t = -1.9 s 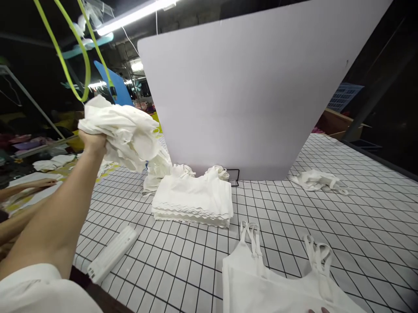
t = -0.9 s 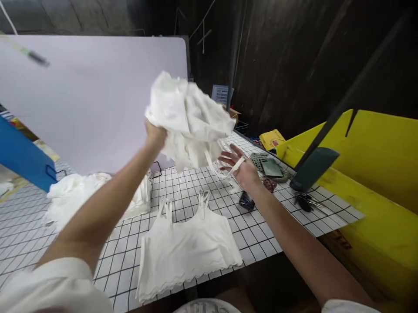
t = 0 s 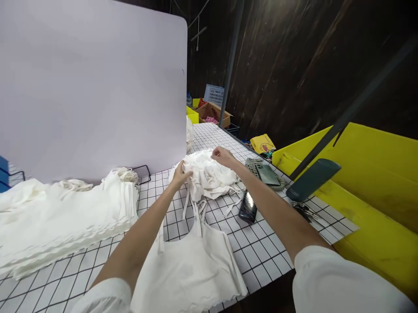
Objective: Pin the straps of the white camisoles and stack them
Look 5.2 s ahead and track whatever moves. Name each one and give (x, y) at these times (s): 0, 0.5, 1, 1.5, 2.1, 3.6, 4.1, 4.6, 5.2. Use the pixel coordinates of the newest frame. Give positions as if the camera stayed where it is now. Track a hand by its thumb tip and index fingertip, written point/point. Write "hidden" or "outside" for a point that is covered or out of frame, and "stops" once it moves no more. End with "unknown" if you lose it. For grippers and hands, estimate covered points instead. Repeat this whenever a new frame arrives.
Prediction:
bundle of white camisoles: (208, 175) (231, 277) stops
white camisole: hidden (217, 148) (202, 184) (178, 205) (160, 221) (166, 215) (174, 226) (183, 222) (131, 245)
left hand: (197, 170)/(186, 160) (188, 187)/(189, 178) (196, 166)/(198, 168) (143, 189)/(158, 196) (134, 193)/(144, 191) (120, 234)/(117, 233) unknown
right hand: (211, 160)/(211, 158) (222, 126)/(223, 130) (205, 156)/(197, 151) (184, 160)/(184, 158) (188, 205)/(178, 201) (182, 193)/(177, 192) unknown

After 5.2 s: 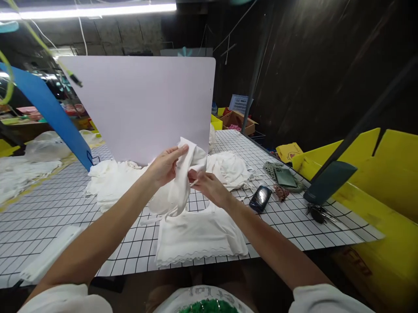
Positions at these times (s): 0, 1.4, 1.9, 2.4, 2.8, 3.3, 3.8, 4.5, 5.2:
white camisole: (183, 174) (188, 178) (184, 164) (187, 165) (178, 185) (179, 163) (177, 163) (191, 162) (187, 138)
left hand: (192, 146)/(188, 154) (185, 191)/(184, 189) (177, 154)/(181, 151) (187, 158)/(188, 153) (166, 152)/(163, 155) (182, 128)/(177, 137) (154, 128)/(154, 137) (171, 147)/(172, 150) (135, 113)/(132, 119)
right hand: (198, 170)/(188, 178) (188, 168)/(186, 165) (179, 187)/(182, 188) (169, 181)/(170, 182) (232, 146)/(229, 141) (185, 136)/(175, 131) (198, 168)/(195, 166) (193, 130)/(195, 132) (220, 114)/(216, 114)

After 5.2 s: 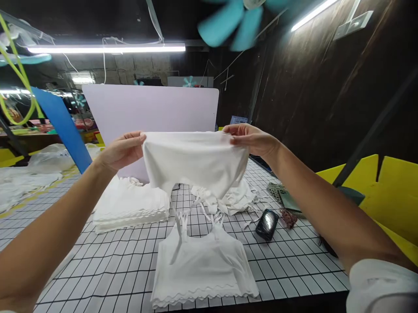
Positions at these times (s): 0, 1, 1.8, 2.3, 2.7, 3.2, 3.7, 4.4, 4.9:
white camisole: (195, 161) (192, 149) (202, 252) (202, 258) (202, 261) (199, 260) (197, 255) (198, 257) (196, 251)
left hand: (149, 136)/(145, 141) (162, 145)/(154, 139) (161, 264)/(173, 262) (171, 281)/(182, 264) (175, 217)/(176, 220) (173, 208)/(180, 200) (175, 214)/(179, 224) (171, 237)/(171, 246) (178, 228)/(177, 234)
right hand: (228, 141)/(223, 139) (220, 145)/(222, 137) (245, 253)/(242, 256) (238, 291)/(226, 255) (195, 210)/(192, 213) (177, 204)/(174, 206) (179, 213)/(179, 218) (187, 214)/(185, 217) (178, 230)/(176, 228)

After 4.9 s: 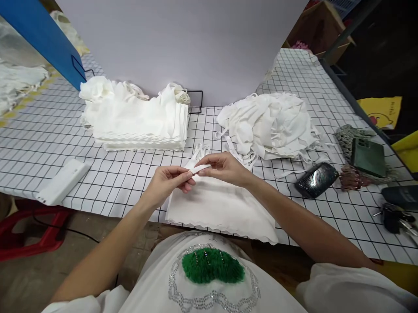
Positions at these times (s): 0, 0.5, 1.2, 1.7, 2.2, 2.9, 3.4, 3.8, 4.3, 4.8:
white camisole: (220, 205) (223, 203) (220, 202) (219, 202) (218, 203) (219, 202) (223, 198) (222, 196) (220, 199) (225, 201)
left hand: (196, 174)/(195, 177) (201, 185)/(198, 179) (204, 183)/(201, 186) (203, 184)/(201, 187) (203, 184)/(201, 187) (202, 183)/(199, 187) (187, 176)/(186, 175) (192, 207)/(199, 183) (237, 155)/(236, 158) (258, 152)/(243, 162)
right hand: (196, 176)/(194, 171) (211, 166)/(212, 167) (205, 179)/(206, 182) (204, 179)/(205, 184) (204, 179)/(205, 185) (207, 173)/(211, 175) (200, 139)/(196, 137) (249, 225)/(251, 195) (238, 157)/(241, 157) (247, 157)/(245, 160)

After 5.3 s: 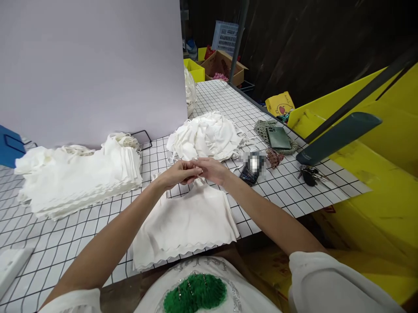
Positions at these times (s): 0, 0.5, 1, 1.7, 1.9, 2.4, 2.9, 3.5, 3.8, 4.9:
left hand: (206, 169)/(193, 177) (206, 173)/(215, 189) (211, 180)/(221, 185) (208, 178)/(212, 180) (204, 177)/(212, 181) (203, 200)/(205, 202) (202, 190)/(200, 191) (196, 204)/(194, 205) (197, 205)/(195, 208) (197, 204)/(192, 210)

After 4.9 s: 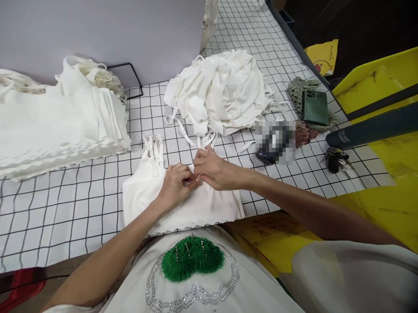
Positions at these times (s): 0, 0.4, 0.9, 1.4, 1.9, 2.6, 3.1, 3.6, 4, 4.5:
white camisole: (185, 198) (185, 197) (184, 195) (187, 190) stops
left hand: (200, 180)/(194, 185) (200, 180)/(194, 183) (198, 179)/(195, 177) (178, 205)/(182, 186) (140, 158)/(146, 140) unknown
right hand: (199, 175)/(203, 182) (197, 138)/(203, 141) (204, 121)/(201, 127) (226, 160)/(221, 146) unknown

